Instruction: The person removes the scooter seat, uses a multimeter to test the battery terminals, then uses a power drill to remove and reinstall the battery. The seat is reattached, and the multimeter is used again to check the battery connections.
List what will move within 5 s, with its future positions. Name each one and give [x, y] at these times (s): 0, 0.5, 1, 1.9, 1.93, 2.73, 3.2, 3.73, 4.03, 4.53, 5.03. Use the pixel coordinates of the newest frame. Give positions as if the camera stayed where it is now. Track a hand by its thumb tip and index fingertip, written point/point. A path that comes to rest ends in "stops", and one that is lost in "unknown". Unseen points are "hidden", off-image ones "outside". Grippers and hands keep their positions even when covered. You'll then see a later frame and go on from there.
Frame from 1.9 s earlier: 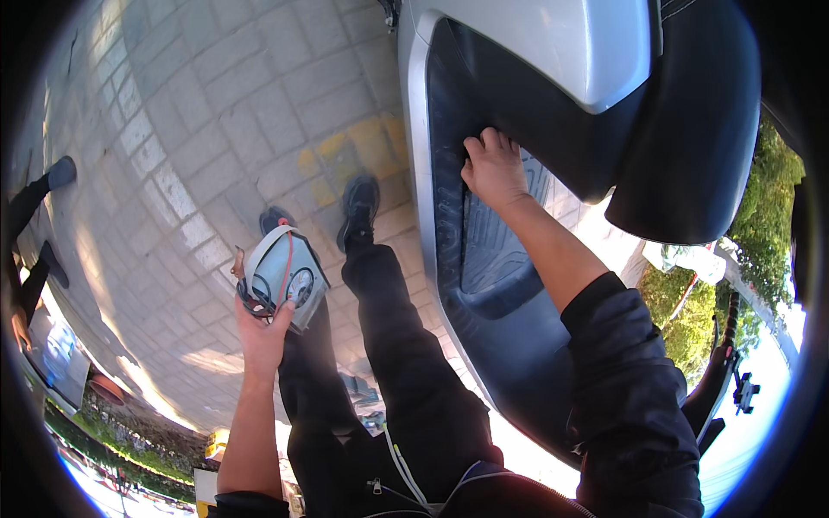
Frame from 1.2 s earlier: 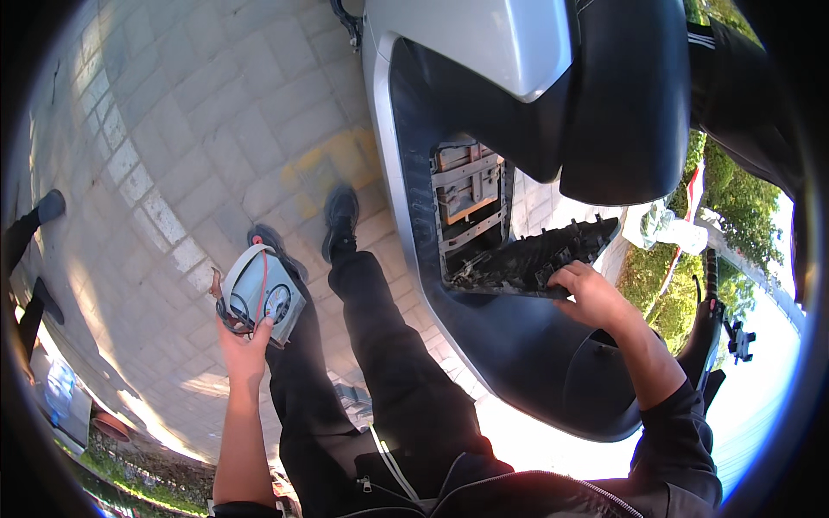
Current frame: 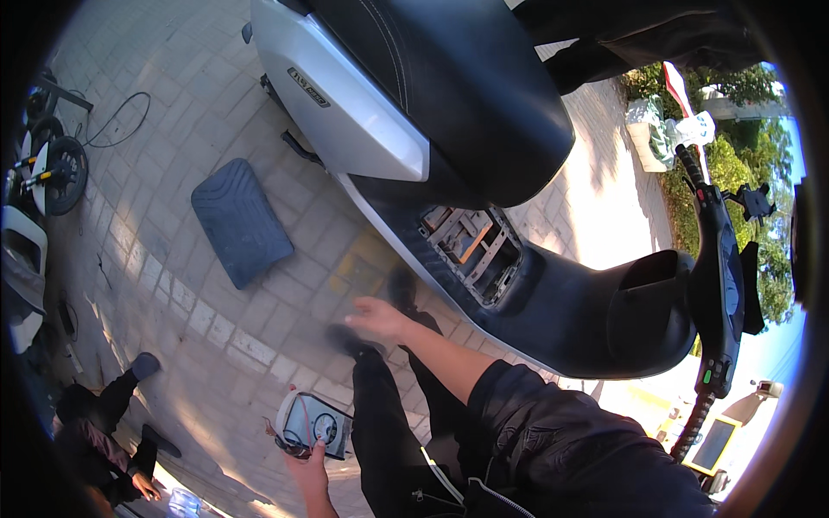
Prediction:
analog battery tester with leads: [315, 426] [423, 358] [454, 322] [479, 315] [484, 316] [517, 263] [509, 237] stops
left hand: [321, 445]/[287, 432] [398, 356]/[374, 327] [441, 306]/[434, 297] [356, 249]/[366, 267] [321, 246]/[334, 263] [417, 271]/[404, 268] [438, 258]/[429, 255] [445, 246]/[432, 248] [447, 243]/[435, 244] [444, 255]/[439, 250] [445, 254]/[439, 249]
right hand: [344, 321]/[356, 300] [437, 360]/[424, 325] [459, 328]/[466, 307] [455, 332]/[449, 336] [465, 335]/[458, 338] [526, 271]/[529, 272] [517, 246]/[523, 247] [511, 242]/[529, 232] [515, 241]/[531, 231] [515, 219]/[528, 223] [515, 224]/[523, 224]

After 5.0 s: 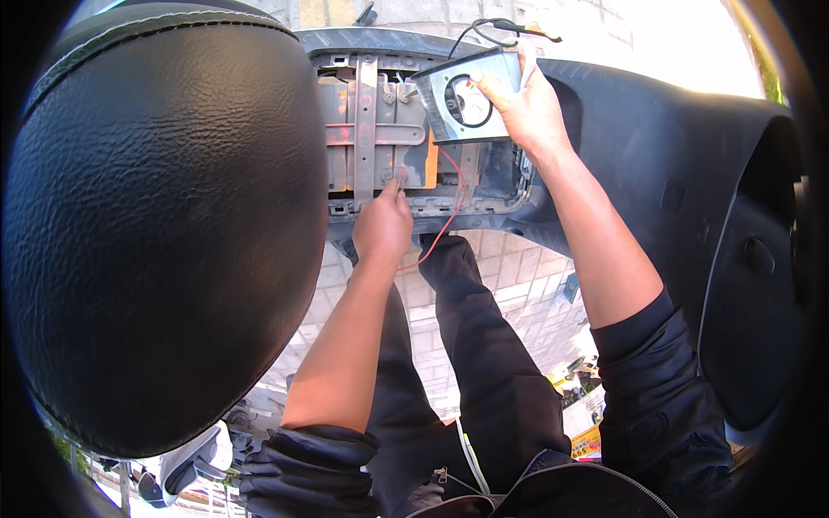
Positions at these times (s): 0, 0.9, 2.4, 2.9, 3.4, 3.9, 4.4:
analog battery tester with leads: [471, 98] [472, 94] [450, 190] [439, 197] [431, 204] [444, 204] [447, 202]
left hand: [401, 196]/[394, 183] [406, 189]/[402, 185] [345, 178]/[333, 159] [357, 159]/[345, 144] [378, 128]/[370, 117] [387, 116]/[377, 109] [386, 115]/[378, 108]
right hand: [478, 78]/[499, 55] [499, 43]/[496, 49] [459, 186]/[478, 143] [446, 218]/[476, 161] [428, 213]/[475, 168] [447, 199]/[477, 170] [452, 197]/[475, 168]

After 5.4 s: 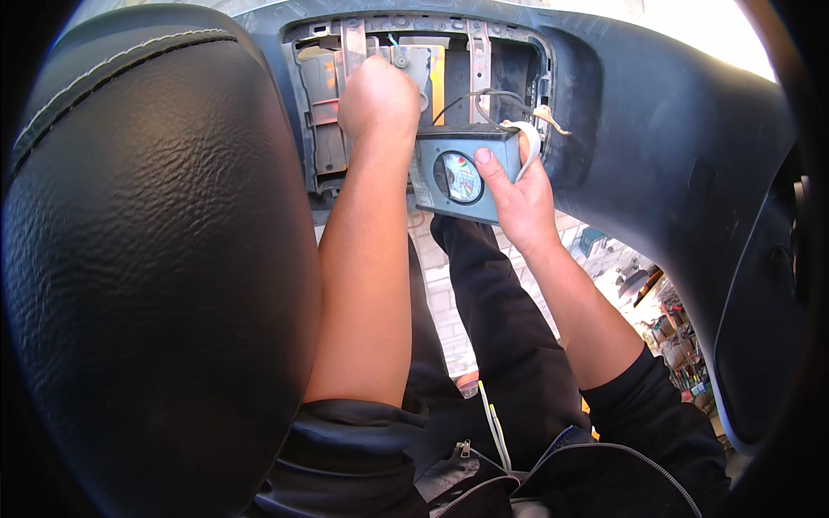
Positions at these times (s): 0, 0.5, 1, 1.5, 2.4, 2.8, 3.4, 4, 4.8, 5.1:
analog battery tester with leads: [466, 174] [465, 173] [507, 203] [479, 251] [389, 366] [292, 295] [261, 276] [193, 465] hidden hidden
left hand: [394, 72]/[386, 76] [395, 71]/[386, 75] [382, 167]/[371, 152] [356, 281]/[350, 276] [387, 372]/[356, 337] [290, 303]/[296, 302] [263, 276]/[262, 281] [67, 396]/[72, 349] [66, 345]/[95, 303] [65, 347]/[94, 306]
right hand: [479, 151]/[492, 133] [476, 153]/[493, 132] [533, 203]/[553, 163] [496, 262]/[514, 214] [377, 429]/[340, 373] unknown

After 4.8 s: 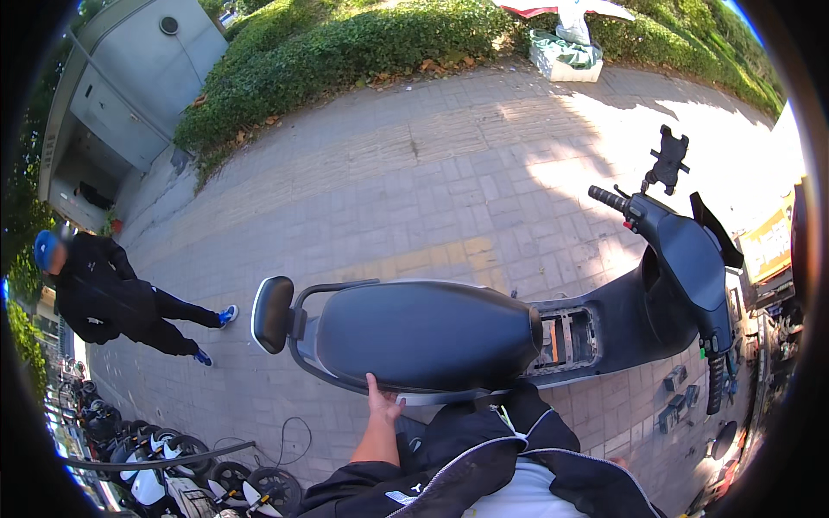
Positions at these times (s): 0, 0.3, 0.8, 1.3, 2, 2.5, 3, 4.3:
left hand: [367, 373]/[387, 377] [369, 371]/[388, 377] [458, 361]/[442, 370] [615, 407]/[602, 393] [689, 426]/[684, 426] [699, 440]/[693, 441] [733, 429]/[728, 431] [755, 394]/[751, 396]
right hand: [606, 457]/[606, 463] [582, 462]/[580, 466] [549, 462]/[545, 463] [562, 501]/[554, 502] outside outside unknown

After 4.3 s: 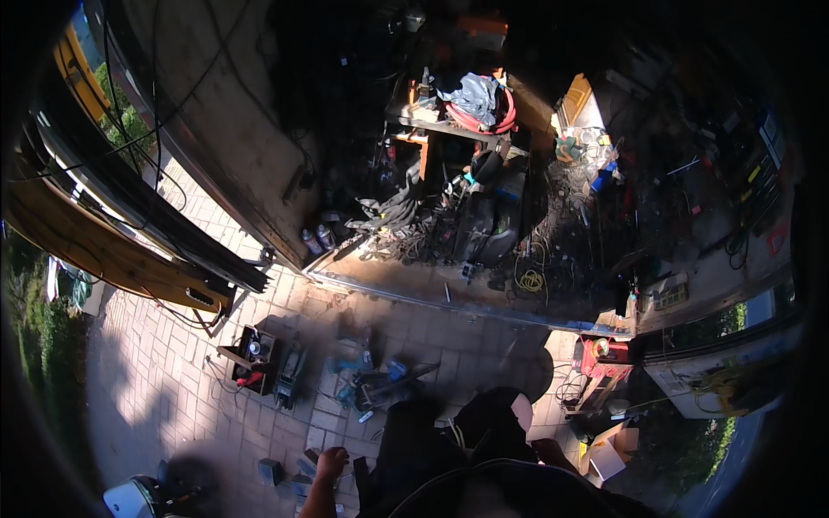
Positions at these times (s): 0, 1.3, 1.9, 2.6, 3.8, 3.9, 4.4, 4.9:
teal cordless impact driver: [350, 363] [350, 363] [350, 363] [350, 363] [333, 417] [337, 447] outside hidden
long metal socket extension: hidden hidden [437, 257] [417, 433] [390, 483] outside outside hidden
left hand: [342, 452]/[343, 454] [465, 493]/[469, 493] [403, 377]/[412, 378] [402, 434]/[409, 431] [381, 479]/[391, 478] [378, 515]/[385, 516] outside unknown
right hand: [529, 442]/[530, 448] [444, 217]/[439, 218] [449, 267]/[449, 273] [406, 374]/[411, 369] [347, 425]/[337, 423] [348, 451]/[339, 449] outside unknown

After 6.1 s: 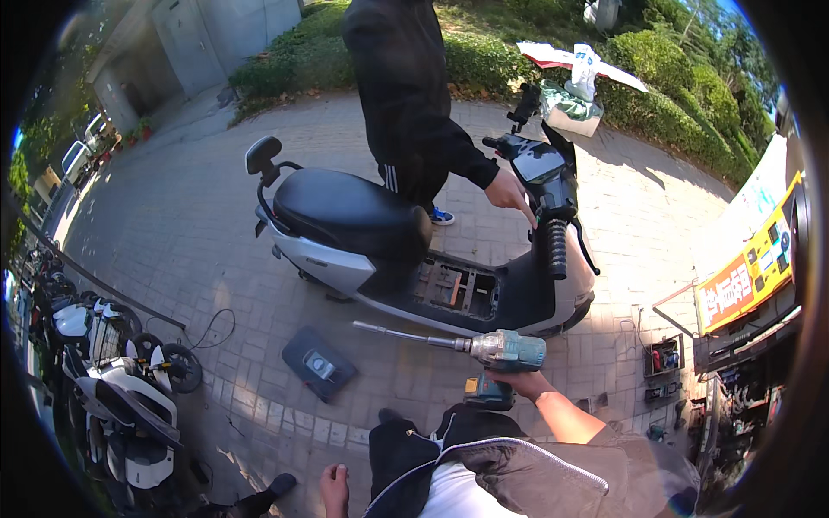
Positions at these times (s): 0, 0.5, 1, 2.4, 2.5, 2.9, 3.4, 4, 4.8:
teal cordless impact driver: [506, 352] [485, 326] [495, 371] [469, 388] [467, 392] [451, 349] [415, 298] [389, 266] [348, 182]
long metal socket extension: [404, 335] [421, 273] [465, 298] [453, 307] [452, 311] [418, 271] [372, 246] [359, 225] [313, 171]
black scooter seat: [350, 214] [350, 214] [350, 214] [487, 165] [493, 170] [490, 183] stops
left hand: [340, 468]/[338, 467] [278, 287]/[289, 298] [287, 236]/[304, 257] [455, 215]/[447, 211] [465, 219]/[455, 213] [391, 244]/[391, 247] [376, 266]/[384, 249] [360, 234]/[370, 225] [325, 182]/[326, 169]
right hand: [487, 373]/[487, 364] [469, 325]/[478, 314] [470, 363]/[489, 358] [450, 377]/[469, 371] [446, 381]/[466, 375] [439, 347]/[450, 340] [412, 298]/[419, 286] [382, 263]/[389, 257] [335, 181]/[345, 170]

